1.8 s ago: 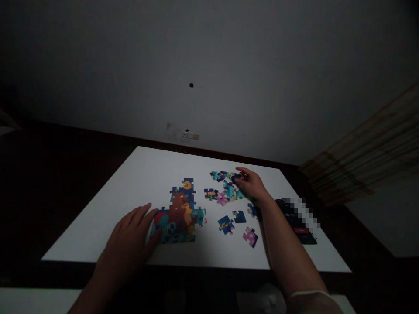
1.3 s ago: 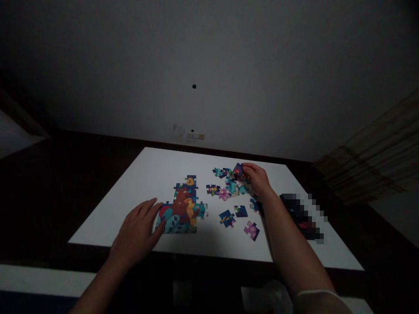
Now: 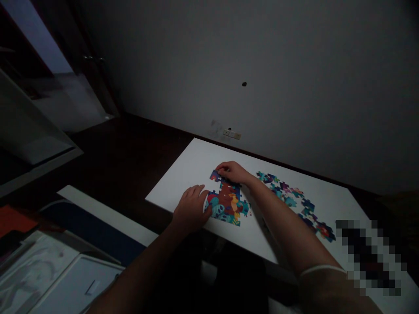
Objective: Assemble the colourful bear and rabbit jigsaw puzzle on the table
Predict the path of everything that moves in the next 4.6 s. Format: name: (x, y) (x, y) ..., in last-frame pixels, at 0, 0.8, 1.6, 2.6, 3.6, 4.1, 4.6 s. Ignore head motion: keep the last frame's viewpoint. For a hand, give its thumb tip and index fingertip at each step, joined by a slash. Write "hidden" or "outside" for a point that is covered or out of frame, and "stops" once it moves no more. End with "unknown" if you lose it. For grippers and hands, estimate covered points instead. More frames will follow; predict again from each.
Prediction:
left hand: (208, 205)/(209, 193) (209, 205)/(209, 192) (224, 193)/(221, 179) stops
right hand: (216, 173)/(215, 173) (233, 171)/(230, 171) (308, 182)/(303, 180) (295, 185)/(290, 183) (284, 198)/(285, 193) (282, 200)/(283, 196) (292, 199)/(289, 193)

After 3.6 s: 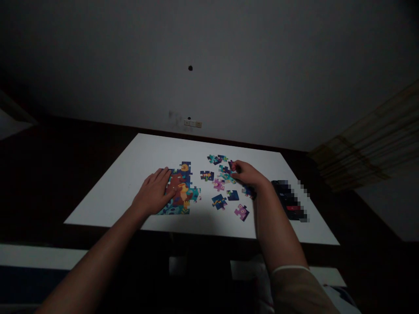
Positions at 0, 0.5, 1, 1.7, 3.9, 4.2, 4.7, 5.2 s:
pink and turquoise puzzle piece: hidden hidden (239, 172) (236, 168) (245, 163) stops
left hand: (174, 187)/(171, 171) (175, 187)/(172, 171) (174, 187)/(171, 172) (173, 187)/(172, 172) (176, 187)/(172, 171) (171, 184)/(170, 170) (162, 182)/(152, 194) (148, 179)/(141, 192)
right hand: (232, 176)/(233, 171) (231, 178)/(232, 174) (239, 174)/(236, 170) (232, 175)/(232, 167) (299, 161)/(293, 163) (307, 158)/(298, 164) (288, 148)/(294, 162) (261, 198)/(258, 191)

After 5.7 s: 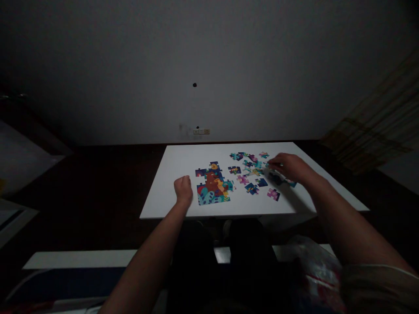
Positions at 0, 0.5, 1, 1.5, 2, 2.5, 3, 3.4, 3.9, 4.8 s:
dark puzzle piece with red-orange figure: (272, 166) (199, 179) (197, 178) (200, 178) (197, 180) (199, 180) (198, 180) (197, 180) (198, 182) hidden
left hand: (187, 176)/(187, 186) (191, 176)/(189, 186) (199, 182)/(198, 175) (198, 182)/(200, 176) (197, 183)/(198, 176) (202, 190)/(199, 180) (197, 185)/(201, 180) (197, 186)/(199, 178) (198, 183)/(204, 180) (203, 187)/(207, 179)
right hand: (267, 164)/(270, 164) (199, 179)/(198, 179) (233, 187)/(235, 186) (210, 172)/(206, 164) (202, 167)/(202, 164) (225, 191)/(218, 183) (225, 208)/(216, 193) stops

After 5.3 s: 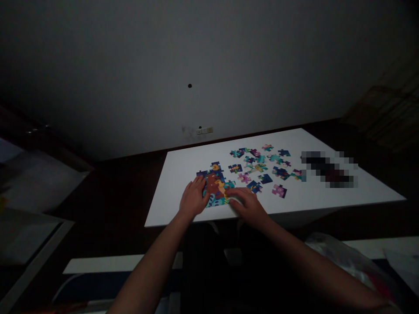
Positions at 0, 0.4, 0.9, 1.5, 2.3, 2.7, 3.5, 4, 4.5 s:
left hand: (206, 191)/(205, 179) (207, 191)/(205, 179) (206, 191)/(205, 179) (207, 191)/(206, 178) (201, 179)/(194, 172) (193, 167)/(186, 162) (192, 158)/(186, 153) (189, 161)/(186, 161) (186, 159)/(179, 165)
right hand: (231, 200)/(225, 195) (259, 192)/(271, 196) (274, 189)/(289, 201) (290, 192)/(300, 207) unknown

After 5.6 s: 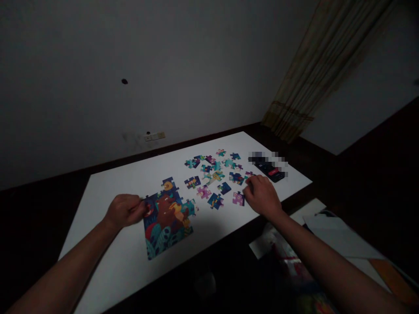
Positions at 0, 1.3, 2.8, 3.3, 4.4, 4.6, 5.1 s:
left hand: (146, 203)/(130, 214) (142, 196)/(142, 191) (151, 206)/(136, 216) (156, 215)/(142, 213) (151, 206)/(143, 216) stops
right hand: (248, 186)/(246, 185) (249, 199)/(243, 193) (243, 202)/(239, 195) (244, 201)/(238, 194) (252, 184)/(254, 189) (251, 183)/(253, 184) (258, 182)/(257, 180)

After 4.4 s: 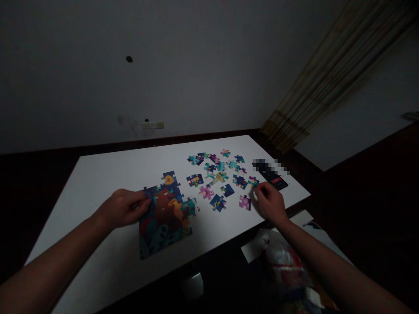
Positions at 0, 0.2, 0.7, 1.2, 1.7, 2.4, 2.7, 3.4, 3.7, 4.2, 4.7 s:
teal puzzle piece: (234, 166) (234, 166) (234, 166) (234, 166) (234, 166) (233, 165) (213, 188) (193, 202) (190, 208) stops
left hand: (149, 200)/(138, 210) (148, 199)/(138, 210) (147, 198)/(136, 210) (146, 197)/(139, 208) (143, 194)/(140, 207) (151, 193)/(149, 196) (166, 197)/(163, 174) (164, 169)/(158, 163) (168, 173)/(166, 165) stops
right hand: (256, 189)/(256, 194) (254, 188)/(256, 190) (261, 188)/(261, 186) (258, 189)/(258, 185) (247, 174)/(243, 172) (232, 166)/(233, 163) (211, 187)/(209, 182) (193, 205)/(188, 200) (191, 208)/(186, 208) (187, 236)/(176, 217) (210, 203)/(207, 195)

